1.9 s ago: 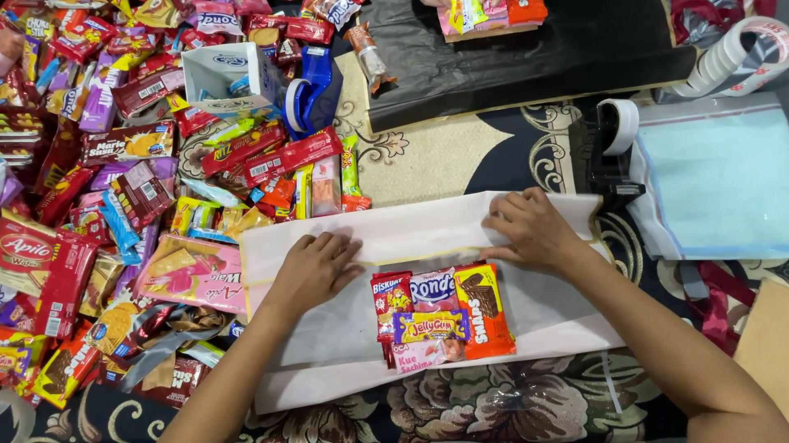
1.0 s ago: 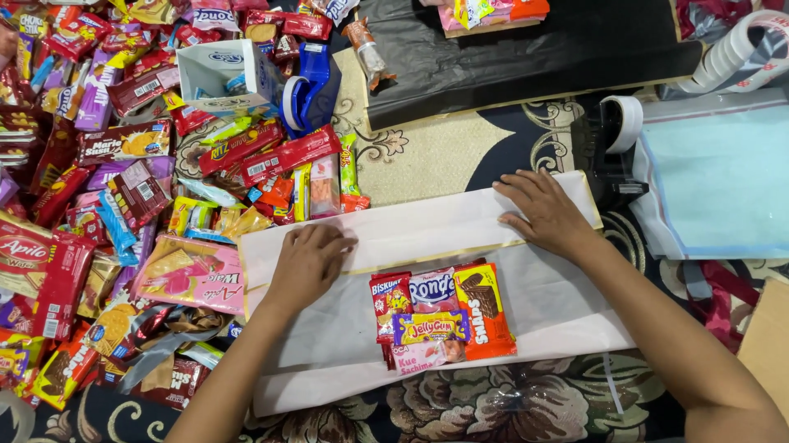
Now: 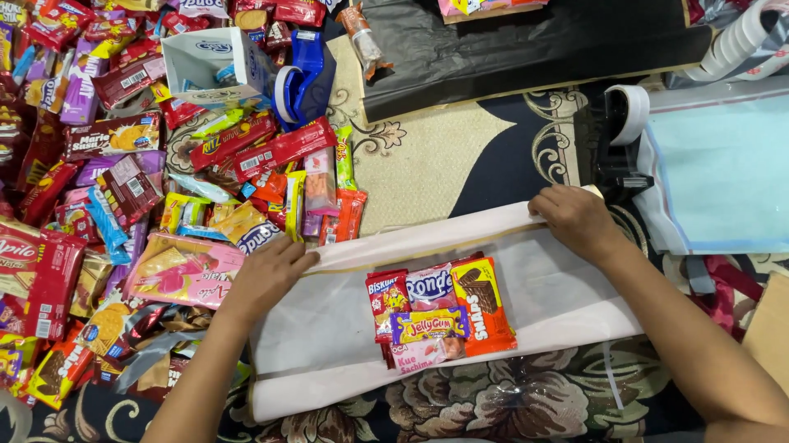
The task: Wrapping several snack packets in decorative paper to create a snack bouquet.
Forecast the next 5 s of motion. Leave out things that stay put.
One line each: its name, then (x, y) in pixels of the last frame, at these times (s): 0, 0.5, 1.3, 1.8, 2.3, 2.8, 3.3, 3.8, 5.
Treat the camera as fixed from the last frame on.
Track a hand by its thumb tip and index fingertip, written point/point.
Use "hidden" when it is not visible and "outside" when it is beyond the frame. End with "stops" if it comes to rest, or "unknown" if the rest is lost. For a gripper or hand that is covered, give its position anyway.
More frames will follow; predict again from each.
pale pink wrapping paper with gold edge: (438, 302) (437, 302) (436, 301) (435, 302) (435, 312) (434, 302) (429, 286) (427, 278) (428, 279)
left hand: (302, 262)/(309, 262) (297, 267)/(325, 260) (325, 275)/(341, 262) (348, 269)/(348, 245) (363, 281)/(367, 271) (356, 278)/(354, 254) (354, 264)/(350, 229) (333, 250)/(343, 219) (315, 236)/(316, 219)
right hand: (535, 205)/(542, 212) (538, 211)/(542, 213) (524, 224)/(527, 225) (508, 225)/(502, 209) (511, 253)/(514, 245) (497, 244)/(505, 223) (489, 222)/(479, 200) (488, 205)/(474, 177) (502, 194)/(491, 166)

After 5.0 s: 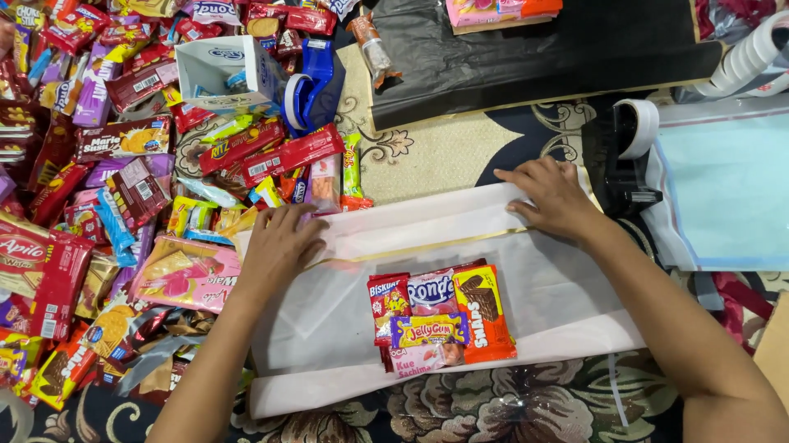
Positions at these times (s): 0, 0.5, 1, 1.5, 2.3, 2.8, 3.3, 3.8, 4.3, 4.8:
pale pink wrapping paper with gold edge: (434, 289) (439, 303) (440, 301) (437, 302) (434, 310) (435, 315) (435, 323) (437, 324) (439, 325) (449, 324)
left hand: (321, 243)/(323, 226) (314, 252)/(320, 254) (310, 276)/(322, 267) (363, 267)/(353, 252) (351, 272)/(351, 268) (355, 284)/(360, 280) (362, 285)/(367, 266) (361, 286)/(371, 282) (363, 287)/(384, 272) (379, 272)/(395, 263)
right hand: (509, 205)/(499, 177) (517, 216)/(526, 220) (528, 233)/(525, 227) (509, 225)/(501, 209) (505, 234)/(511, 242) (505, 263)/(514, 260) (497, 259)/(499, 256) (493, 262)/(481, 252) (494, 268)/(490, 266) (508, 270)/(504, 269)

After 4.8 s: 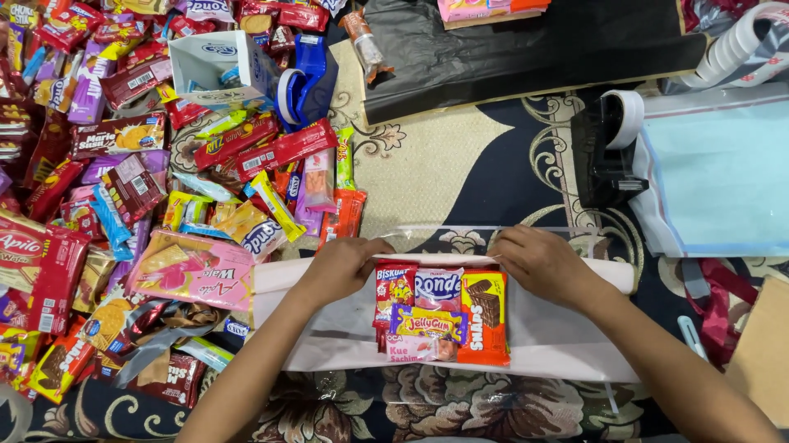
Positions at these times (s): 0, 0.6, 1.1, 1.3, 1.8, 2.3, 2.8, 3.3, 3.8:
left hand: (372, 263)/(388, 254) (370, 251)/(391, 242) (408, 263)/(405, 247) (409, 270)/(406, 256) (419, 266)/(415, 243) (423, 274)/(419, 262) (422, 276)/(425, 261) (449, 261)/(445, 250) (430, 254)/(437, 257)
right hand: (499, 259)/(495, 257) (489, 254)/(486, 238) (478, 270)/(484, 252) (473, 271)/(472, 240) (468, 275)/(470, 257) (469, 281)/(472, 262) (421, 335)/(431, 285) stops

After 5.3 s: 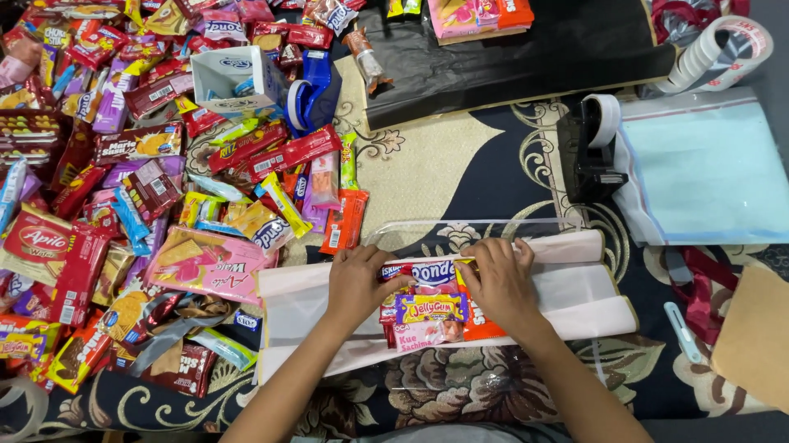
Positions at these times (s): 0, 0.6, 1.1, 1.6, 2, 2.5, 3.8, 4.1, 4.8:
left hand: (412, 281)/(394, 265) (412, 281)/(393, 262) (435, 290)/(409, 259) (405, 274)/(404, 263) (406, 273)/(404, 264) (391, 280)/(388, 254) (393, 280)/(396, 257) (427, 274)/(433, 253) (435, 275)/(437, 256)
right hand: (460, 266)/(466, 257) (462, 266)/(468, 257) (462, 263)/(469, 254) (479, 260)/(474, 247) (479, 270)/(478, 250) (477, 270)/(480, 255) (469, 270)/(475, 256) (470, 270)/(475, 256) (461, 262)/(460, 247)

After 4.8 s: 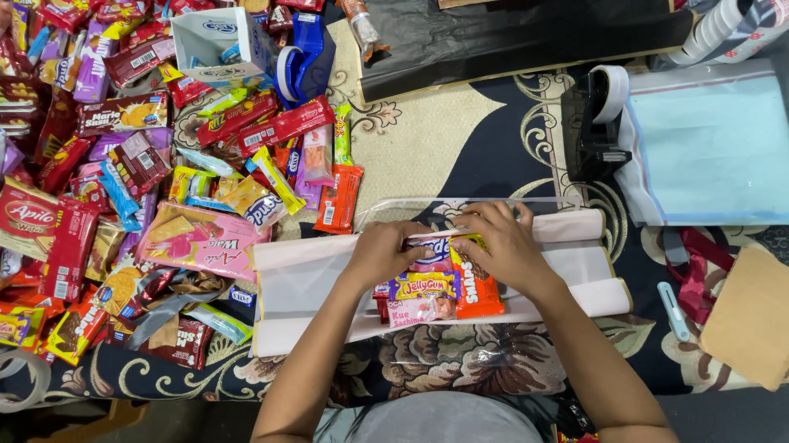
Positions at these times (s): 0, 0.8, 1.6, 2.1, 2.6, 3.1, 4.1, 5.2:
piece of clear tape: hidden hidden (623, 156) (613, 169) (612, 170) (552, 195) (428, 241) (432, 237)
left hand: (429, 253)/(431, 234) (434, 253)/(432, 233) (432, 252)/(430, 231) (432, 252)/(430, 230) (433, 253)/(432, 228) (428, 253)/(428, 243) (417, 263)/(417, 227) (418, 259)/(417, 225)
right hand: (456, 240)/(455, 224) (620, 140)/(624, 148) (629, 152)/(627, 167) (614, 169)/(611, 182) (610, 167)/(612, 176) (562, 192)/(548, 199) (441, 257)/(429, 249) (436, 259)/(434, 235)

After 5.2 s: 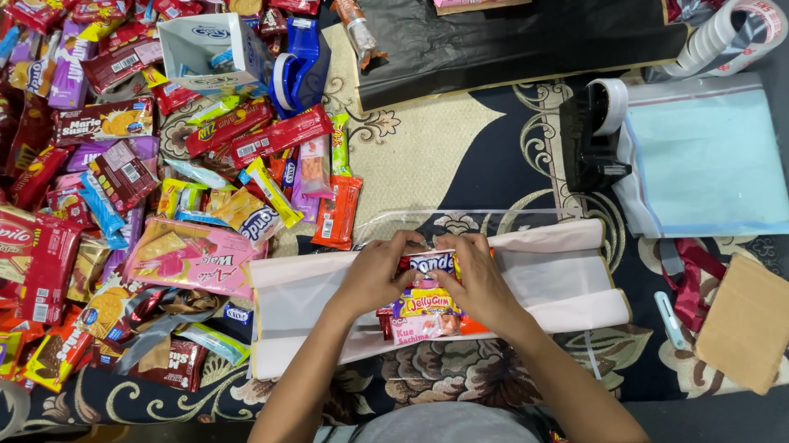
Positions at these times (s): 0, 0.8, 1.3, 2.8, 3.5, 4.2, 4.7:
left hand: (423, 276)/(421, 240) (421, 278)/(417, 242) (418, 279)/(417, 243) (419, 269)/(414, 253) (399, 390)/(405, 304) (387, 329)/(378, 251) (379, 371)/(368, 349)
right hand: (440, 274)/(438, 250) (436, 252)/(433, 232) (436, 248)/(438, 234) (446, 240)/(438, 236) (511, 360)/(486, 264) (508, 304)/(485, 246) (536, 342)/(543, 348)

